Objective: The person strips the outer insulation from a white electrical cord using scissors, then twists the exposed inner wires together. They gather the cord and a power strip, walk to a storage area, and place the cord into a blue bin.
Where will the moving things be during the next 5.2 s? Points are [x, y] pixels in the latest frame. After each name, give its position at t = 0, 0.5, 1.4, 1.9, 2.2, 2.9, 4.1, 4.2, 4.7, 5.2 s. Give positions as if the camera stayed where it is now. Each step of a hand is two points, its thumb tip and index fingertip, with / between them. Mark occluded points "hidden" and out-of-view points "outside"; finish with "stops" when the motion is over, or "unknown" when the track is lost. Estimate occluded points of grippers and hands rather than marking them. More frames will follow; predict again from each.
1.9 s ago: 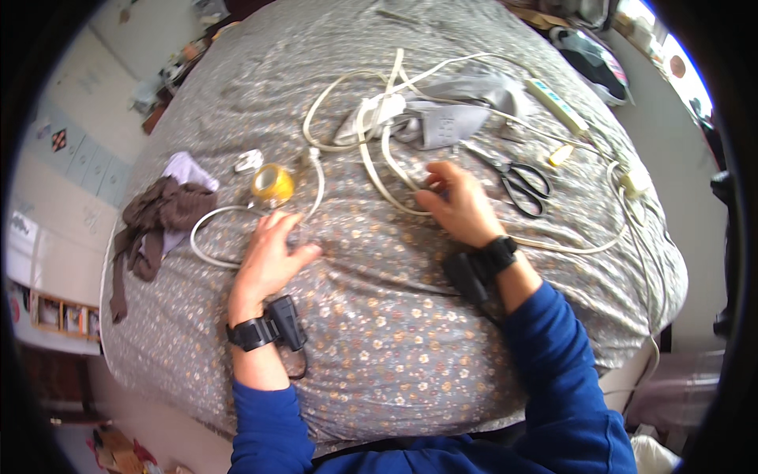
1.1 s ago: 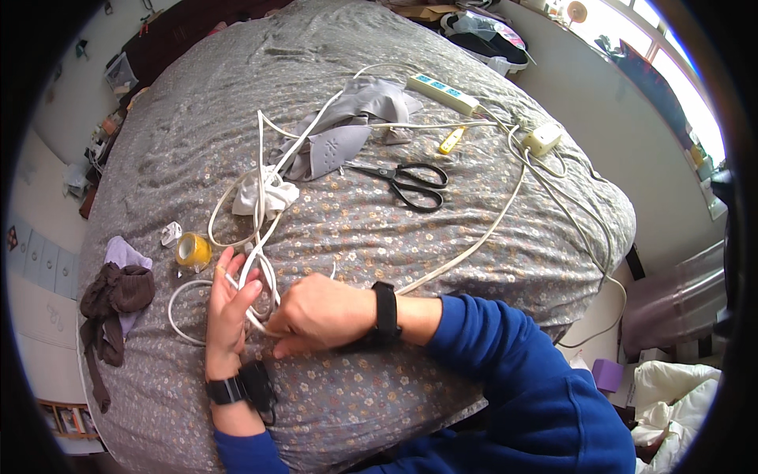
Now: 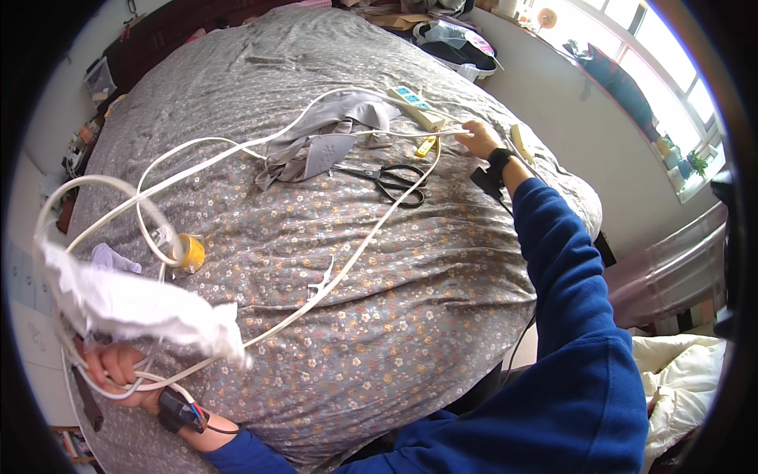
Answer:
power strip with white cords: [178, 249] [162, 271] [108, 392] [108, 430] outside [476, 341] [376, 316] [394, 312] [288, 334] [238, 331]
white cloth: [148, 308] [203, 322] [256, 241] stops
left hand: [94, 371]/[96, 364] [100, 326]/[110, 311] unknown
right hand: [451, 136]/[461, 128] [397, 137]/[397, 129] [189, 327]/[128, 263] [171, 348]/[197, 279] outside/[294, 430] [452, 417]/[450, 408] [419, 165]/[420, 153] [438, 102]/[434, 99] [393, 83]/[350, 145] [229, 384]/[202, 327]

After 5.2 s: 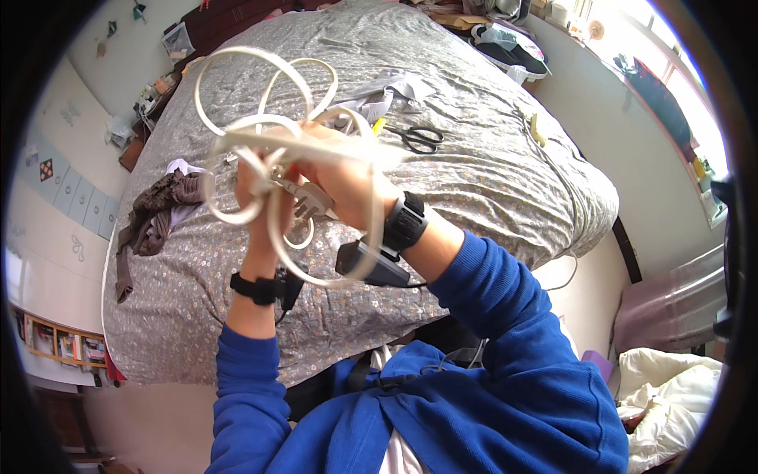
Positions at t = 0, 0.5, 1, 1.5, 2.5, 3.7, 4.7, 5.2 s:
power strip with white cords: [290, 160] [229, 178] [253, 239] [306, 248] [368, 232] [350, 220] [116, 259] [112, 271]
left hand: [294, 160]/[286, 147] [163, 187]/[179, 187] [189, 244]/[203, 251] [283, 259]/[284, 247] [358, 271]/[330, 233] [365, 240]/[351, 216] [90, 279]/[139, 253] [83, 292]/[118, 264]
right hand: [276, 170]/[275, 145] [363, 193]/[316, 219] [397, 194]/[351, 204] [377, 191]/[364, 193] [360, 240]/[371, 214] [372, 204]/[371, 205] [110, 229]/[156, 240] [130, 258]/[147, 251]

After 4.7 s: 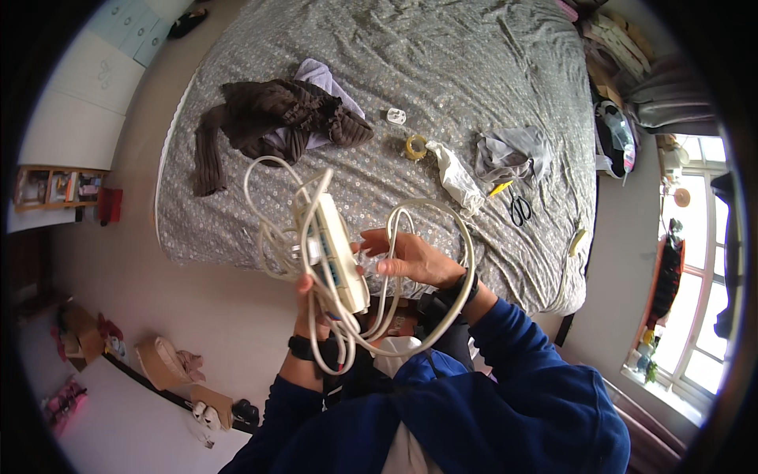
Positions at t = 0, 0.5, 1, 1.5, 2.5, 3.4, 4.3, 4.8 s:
power strip with white cords: [332, 255] [291, 239] [302, 207] [287, 250] [246, 315] [142, 367] [77, 384] [47, 358]
yellow tape roll: [416, 147] [416, 147] [416, 147] [399, 160] [364, 186] [129, 389] [64, 398] [37, 367]
left hand: [307, 277]/[346, 244] [257, 265]/[297, 229] [281, 221]/[300, 201] [264, 269]/[283, 239] [230, 336]/[245, 305] [146, 376]/[144, 357] [82, 394]/[78, 375] [48, 369]/[48, 352]
right hand: [378, 268]/[367, 239] [320, 233]/[339, 231] [368, 201]/[360, 189] [399, 148]/[401, 111] [366, 164]/[355, 181] [139, 399]/[120, 366] [72, 396]/[62, 392] unknown

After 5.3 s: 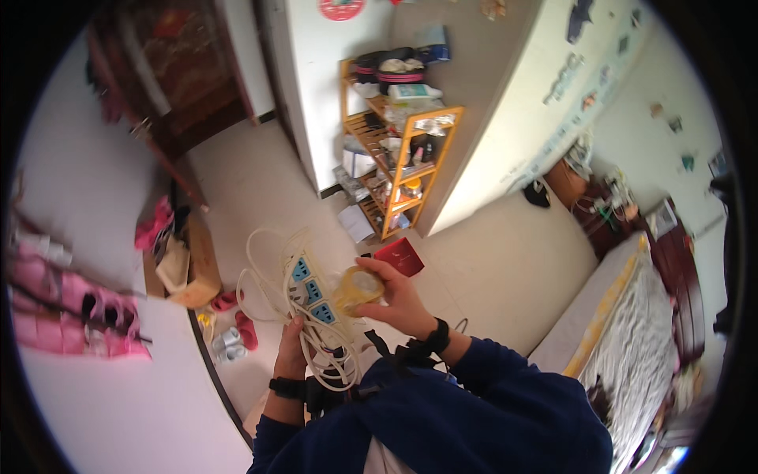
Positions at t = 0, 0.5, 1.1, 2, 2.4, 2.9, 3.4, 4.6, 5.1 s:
power strip with white cords: [310, 302] [367, 294] [429, 313] [205, 213] [170, 167] [176, 109] [203, 69] [235, 51] [252, 50]
yellow tape roll: [359, 289] [493, 400] hidden hidden hidden hidden hidden hidden hidden
wooden door with frosted glass: hidden hidden hidden [242, 35] [242, 35] [242, 35] [242, 35] [327, 21] [356, 29]
left hand: [293, 317]/[311, 300] [343, 328]/[344, 281] [411, 313]/[425, 307] [194, 218]/[212, 224] [160, 171]/[175, 166] [169, 111]/[180, 108] [196, 69]/[204, 70] [232, 49]/[239, 53] [249, 49]/[253, 53]
right hand: [355, 311]/[355, 261] [506, 400]/[492, 396] [624, 378]/[620, 375] [383, 174]/[376, 179] [263, 87]/[259, 91] [246, 35]/[244, 39] [259, 26]/[263, 28] [285, 51]/[288, 53] [312, 51]/[314, 52]

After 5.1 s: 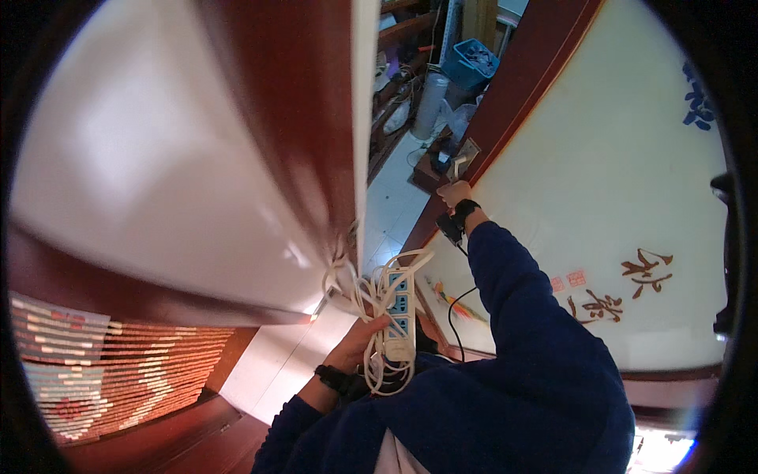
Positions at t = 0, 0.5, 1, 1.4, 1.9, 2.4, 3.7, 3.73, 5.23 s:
power strip with white cords: [391, 310] [483, 132] [456, 9] [417, 22] [456, 45] [480, 64] [476, 45] [476, 46] hidden
wooden door with frosted glass: [598, 213] [612, 225] [591, 227] [458, 339] stops
left hand: [390, 318]/[398, 314] [456, 195]/[458, 196] [442, 84]/[447, 88] [416, 83]/[419, 89] [459, 77]/[464, 84] [484, 72]/[487, 79] [468, 66]/[468, 61] [464, 67]/[466, 63] [436, 150]/[434, 151]
right hand: [439, 192]/[440, 193] [484, 192]/[485, 197] [477, 204]/[478, 206] [500, 230]/[492, 227] [455, 157]/[452, 157] [464, 143]/[462, 145] [389, 103]/[385, 113] [388, 103]/[384, 112] [409, 202]/[397, 213]

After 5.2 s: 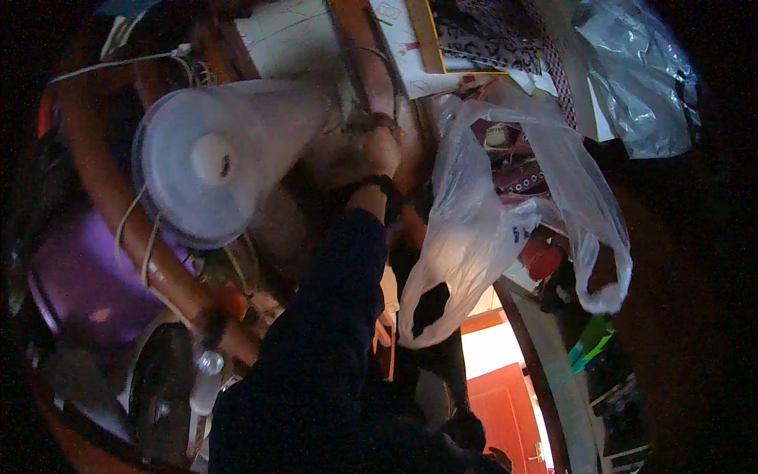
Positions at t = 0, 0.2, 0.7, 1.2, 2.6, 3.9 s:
short cord piece with yellow-tipped wires: [361, 101] [368, 99] [408, 292] hidden hidden hidden
left hand: [395, 133]/[389, 130] [400, 117]/[392, 117] [443, 389]/[471, 307] unknown
right hand: [493, 453]/[487, 447] [487, 452]/[482, 446] [533, 411]/[537, 395] unknown

